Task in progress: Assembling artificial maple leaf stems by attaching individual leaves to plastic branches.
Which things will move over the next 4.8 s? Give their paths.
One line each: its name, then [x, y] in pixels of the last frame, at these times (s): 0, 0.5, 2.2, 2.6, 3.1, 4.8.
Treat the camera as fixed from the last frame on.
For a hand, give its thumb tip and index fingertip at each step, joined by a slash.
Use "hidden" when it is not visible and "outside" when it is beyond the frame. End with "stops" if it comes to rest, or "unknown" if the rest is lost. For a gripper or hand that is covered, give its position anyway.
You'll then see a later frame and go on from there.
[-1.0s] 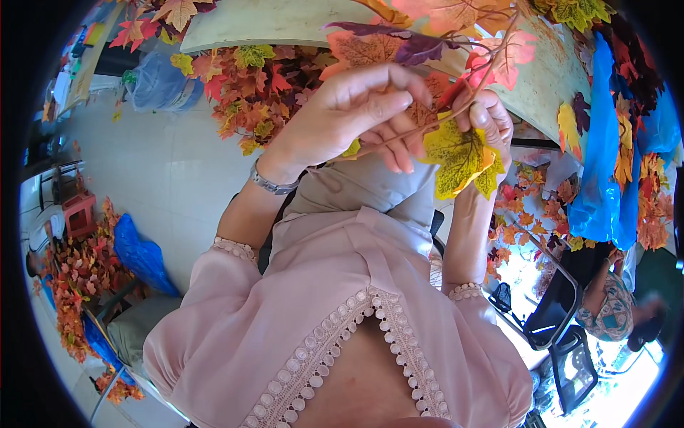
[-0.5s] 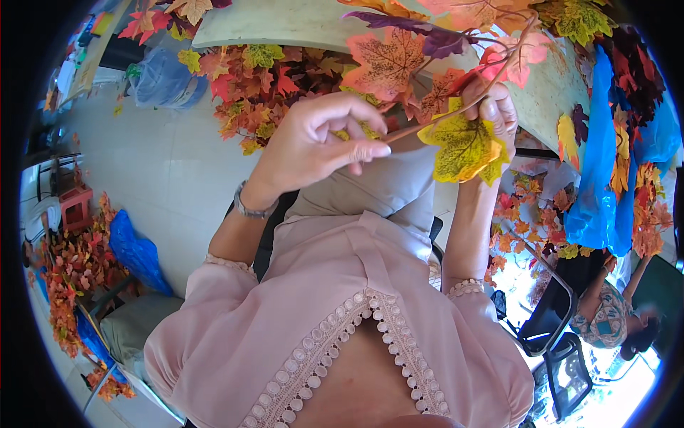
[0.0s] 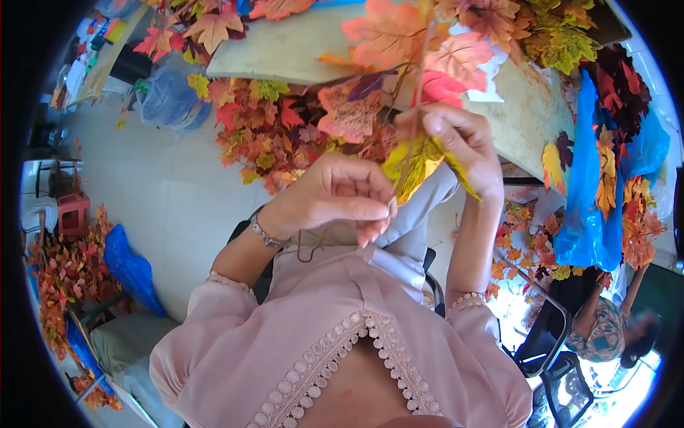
artificial maple branch with multicolored leaves: [411, 96] [196, 66] [181, 57] [193, 52] [273, 59] [319, 89]
coral-orange artificial maple leaf sprig: hidden hidden outside [355, 17] [376, 155] [393, 175]
left hand: [380, 210]/[384, 209] [192, 147]/[203, 148] [204, 112]/[217, 104] [247, 80]/[255, 69] [341, 101]/[346, 89] [380, 126]/[378, 102]
right hand: [435, 115]/[417, 113] [403, 106]/[371, 111] outside [382, 7]/[371, 2] [382, 118]/[377, 95] [398, 141]/[401, 128]

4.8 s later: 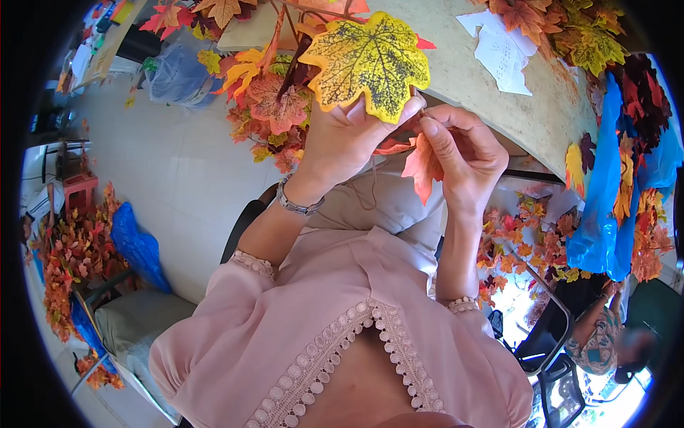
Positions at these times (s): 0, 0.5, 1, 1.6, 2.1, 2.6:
artificial maple branch with multicolored leaves: [342, 64] [347, 64] [343, 73] [375, 68] [375, 52] [330, 31]
coral-orange artificial maple leaf sprig: [419, 163] [415, 169] [414, 180] [436, 166] [435, 148] [435, 126]
left hand: [409, 109]/[407, 82] [407, 114]/[408, 91] [400, 117]/[410, 103] [402, 108]/[419, 117] [401, 138]/[410, 120] [393, 128]/[399, 108]
right hand: [427, 127]/[430, 113] [427, 128]/[427, 118] [426, 131]/[421, 125] [449, 111]/[443, 105] [456, 96]/[452, 91] [463, 75]/[461, 60]

